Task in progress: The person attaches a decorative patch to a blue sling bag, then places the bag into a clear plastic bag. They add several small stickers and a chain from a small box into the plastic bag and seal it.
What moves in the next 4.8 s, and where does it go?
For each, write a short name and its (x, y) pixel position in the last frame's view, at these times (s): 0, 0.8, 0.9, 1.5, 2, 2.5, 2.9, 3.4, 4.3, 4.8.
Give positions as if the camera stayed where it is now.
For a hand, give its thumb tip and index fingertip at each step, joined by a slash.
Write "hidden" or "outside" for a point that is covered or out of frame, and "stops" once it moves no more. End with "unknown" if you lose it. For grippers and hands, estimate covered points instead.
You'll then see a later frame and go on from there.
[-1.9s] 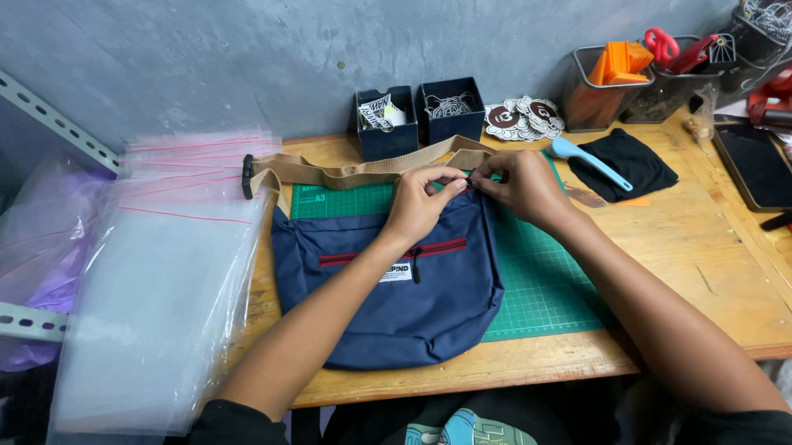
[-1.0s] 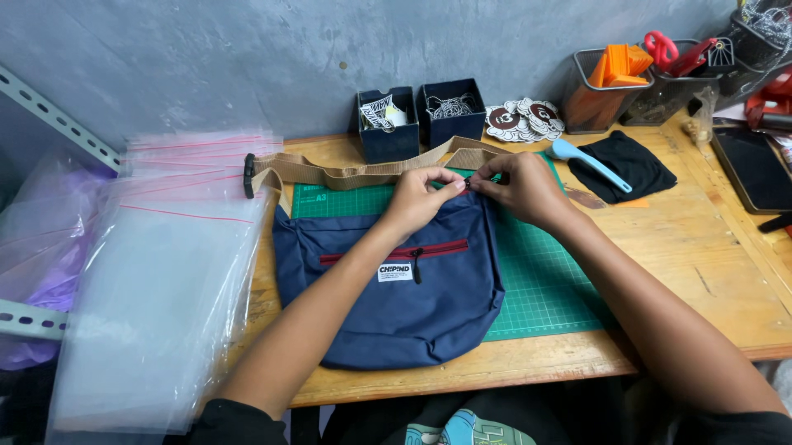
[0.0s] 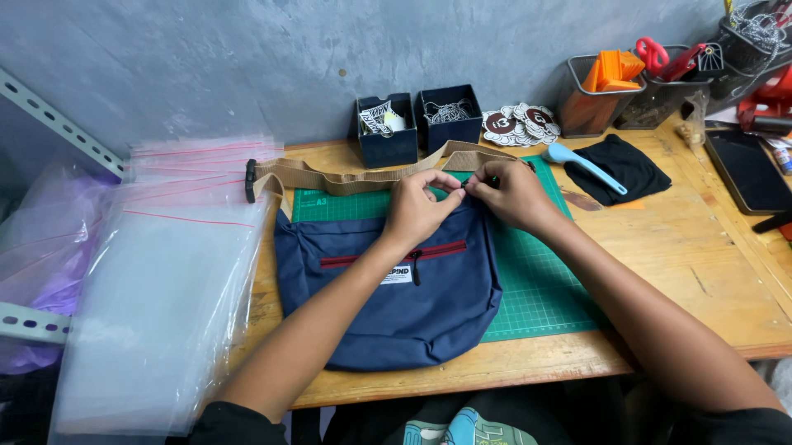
brown skull-and-crossbones tag: hidden hidden hidden hidden hidden hidden hidden hidden (510, 125) (532, 110)
thin white tag string: (464, 187) (463, 171) (463, 171) (479, 194) (468, 194) (467, 193) (467, 192) (461, 168) (468, 169) (473, 163)
left hand: (460, 193)/(459, 184) (452, 163)/(450, 162) (448, 162)/(451, 164) (468, 172)/(466, 174) (458, 174)/(456, 177) (452, 177)/(451, 179) (457, 180)/(456, 182) (459, 169)/(455, 150) (466, 169)/(470, 175) (471, 165)/(476, 172)
right hand: (468, 185)/(470, 184) (484, 176)/(477, 165) (486, 174)/(480, 168) (493, 178)/(489, 176) (480, 224)/(478, 221) (484, 225)/(478, 219) (475, 201)/(478, 197) (462, 173)/(464, 166) (534, 133)/(535, 127) (543, 86)/(548, 95)

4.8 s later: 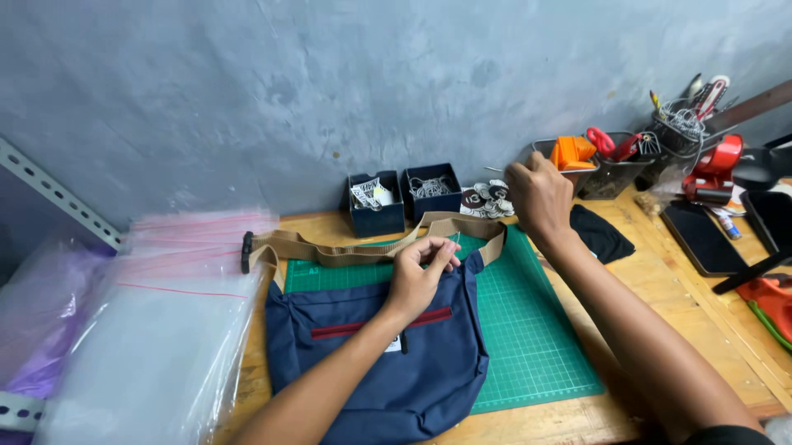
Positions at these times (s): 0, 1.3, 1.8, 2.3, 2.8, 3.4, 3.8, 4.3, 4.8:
brown skull-and-crossbones tag: (505, 194) (485, 264) (471, 278) (494, 275) (481, 273) (476, 276) (475, 274) (471, 276) (445, 298)
thin white tag string: (455, 241) (465, 255) (457, 255) (468, 259) (466, 259) (464, 258) (463, 258) (459, 258) (450, 256)
left hand: (454, 243)/(459, 249) (459, 258)/(463, 258) (456, 257)/(460, 256) (460, 258)/(462, 255) (462, 261)/(462, 256) (462, 263)/(463, 258) (459, 260)/(463, 259) (453, 261)/(457, 258) (449, 255)/(447, 248)
right hand: (513, 175)/(517, 182) (480, 248)/(469, 233) (467, 262)/(456, 248) (496, 260)/(478, 248) (481, 258)/(467, 242) (473, 262)/(459, 246) (474, 257)/(461, 243) (463, 263)/(465, 257) (453, 264)/(457, 260)

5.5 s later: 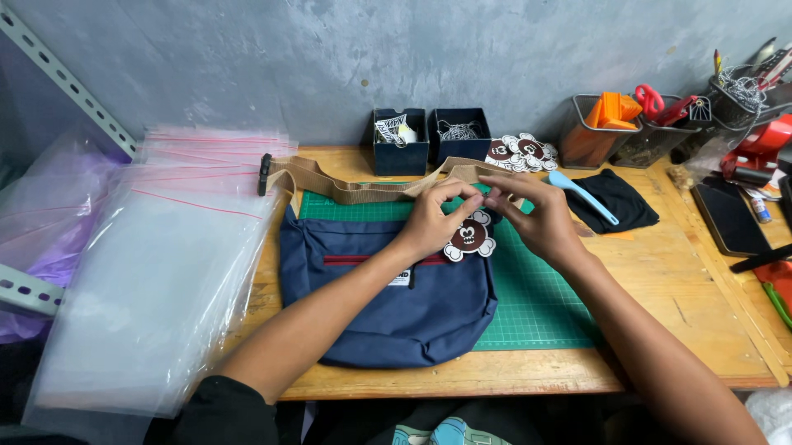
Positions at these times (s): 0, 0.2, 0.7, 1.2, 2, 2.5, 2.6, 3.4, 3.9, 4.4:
brown skull-and-crossbones tag: (469, 236) (469, 235) (472, 230) (473, 225) (483, 218) (483, 217) (484, 218) (476, 221) stops
left hand: (482, 197)/(485, 202) (484, 197)/(486, 208) (487, 210)/(483, 205) (472, 198)/(467, 202) (473, 204)/(485, 196) (467, 203)/(482, 194) (467, 208)/(487, 194) (472, 201)/(476, 197) (469, 202)/(465, 202) (473, 194)/(472, 189)
right hand: (483, 201)/(481, 183) (487, 198)/(487, 192) (484, 190)/(486, 186) (482, 196)/(486, 192) (493, 192)/(491, 195) (488, 196)/(488, 190) (488, 198)/(488, 190) (486, 204)/(487, 200) (482, 206)/(481, 202) (482, 195)/(481, 193)

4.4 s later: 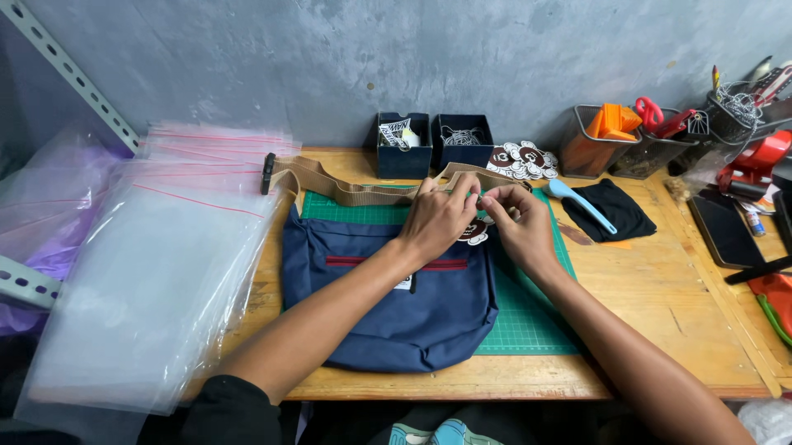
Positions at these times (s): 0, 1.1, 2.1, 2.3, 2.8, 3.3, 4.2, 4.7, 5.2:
navy blue sling bag with tan strap: (390, 292) (391, 292) (390, 291) (395, 293) (404, 295) (404, 297) (402, 300) (399, 301) (393, 313)
brown skull-and-crossbones tag: (473, 227) (468, 234) (463, 262) (468, 262) (484, 269) (476, 271) stops
thin white tag string: (479, 198) (474, 212) (472, 233) (474, 235) (479, 239) stops
left hand: (477, 200)/(476, 195) (462, 205)/(462, 209) (451, 227)/(449, 224) (438, 234)/(432, 226) (439, 235)/(427, 229) (368, 211)/(372, 171) (358, 204)/(369, 191) (391, 231)/(394, 217) (369, 228)/(339, 235)
right hand: (485, 200)/(484, 198) (477, 225)/(479, 207) (476, 243)/(463, 218) (480, 231)/(464, 226) (476, 225)/(478, 233) (488, 184)/(498, 166) (452, 223)/(441, 203) (408, 230)/(408, 232) (396, 197)/(387, 198)

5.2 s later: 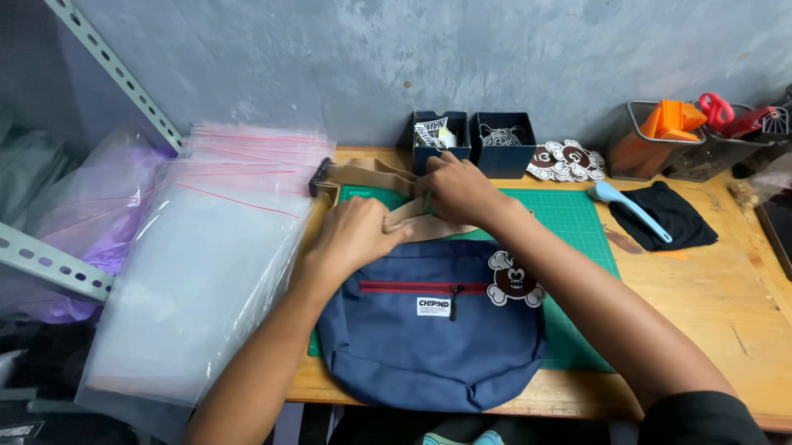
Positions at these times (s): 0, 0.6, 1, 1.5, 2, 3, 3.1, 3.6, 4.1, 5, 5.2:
left hand: (409, 232)/(378, 238) (384, 227)/(373, 222) (386, 227)/(387, 199) (401, 224)/(408, 208) (411, 229)/(417, 201) (413, 229)/(420, 201) (413, 230)/(419, 202) (414, 229)/(419, 201) (391, 222)/(384, 218) (407, 249)/(402, 240) (412, 245)/(409, 234)
right hand: (435, 199)/(425, 200) (472, 221)/(476, 211) (479, 221)/(469, 193) (462, 228)/(464, 212) (453, 220)/(452, 197) (533, 144)/(528, 155) (556, 128)/(552, 144) (495, 189)/(494, 164) (452, 216)/(448, 198) (453, 217)/(459, 210) (454, 214)/(462, 207)

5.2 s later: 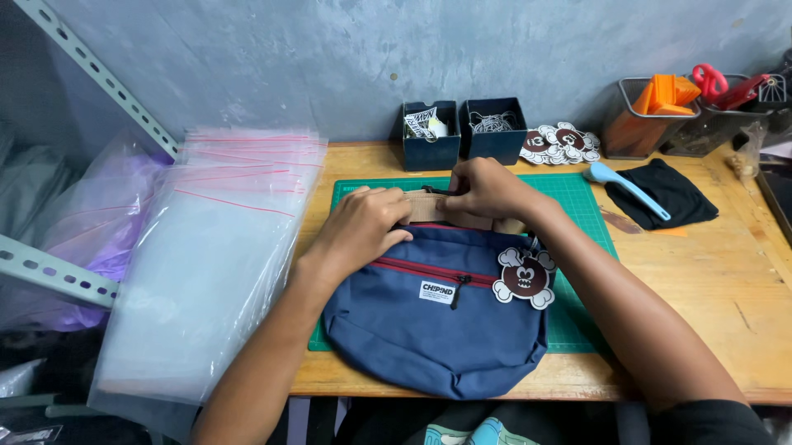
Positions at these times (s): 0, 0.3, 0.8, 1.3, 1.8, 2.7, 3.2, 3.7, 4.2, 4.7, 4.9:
navy blue sling bag with tan strap: (434, 304) (435, 305) (434, 303) (424, 287) (442, 268) (449, 281) (450, 285) (451, 292) (447, 277) (441, 274) (444, 267)
brown skull-and-crossbones tag: (525, 277) (535, 279) (541, 279) (537, 266) (543, 252) (554, 229) (542, 230) (548, 236) (553, 248) (548, 247) hidden
left hand: (404, 237)/(399, 226) (410, 233)/(402, 221) (421, 215)/(399, 209) (412, 199)/(392, 201) (395, 213)/(374, 222) (404, 187)/(386, 208) (407, 183)/(381, 217) (415, 202)/(384, 235) (404, 198)/(394, 211) (399, 201)/(386, 212) (404, 194)/(383, 204)
right hand: (445, 204)/(454, 197) (448, 199)/(454, 193) (447, 228)/(449, 222) (442, 258)/(475, 253) (454, 224)/(478, 230) (434, 232)/(409, 232) (428, 247)/(420, 241) (409, 220)/(432, 226) (490, 234)/(505, 242) (486, 223)/(492, 216) (486, 208)/(498, 204)

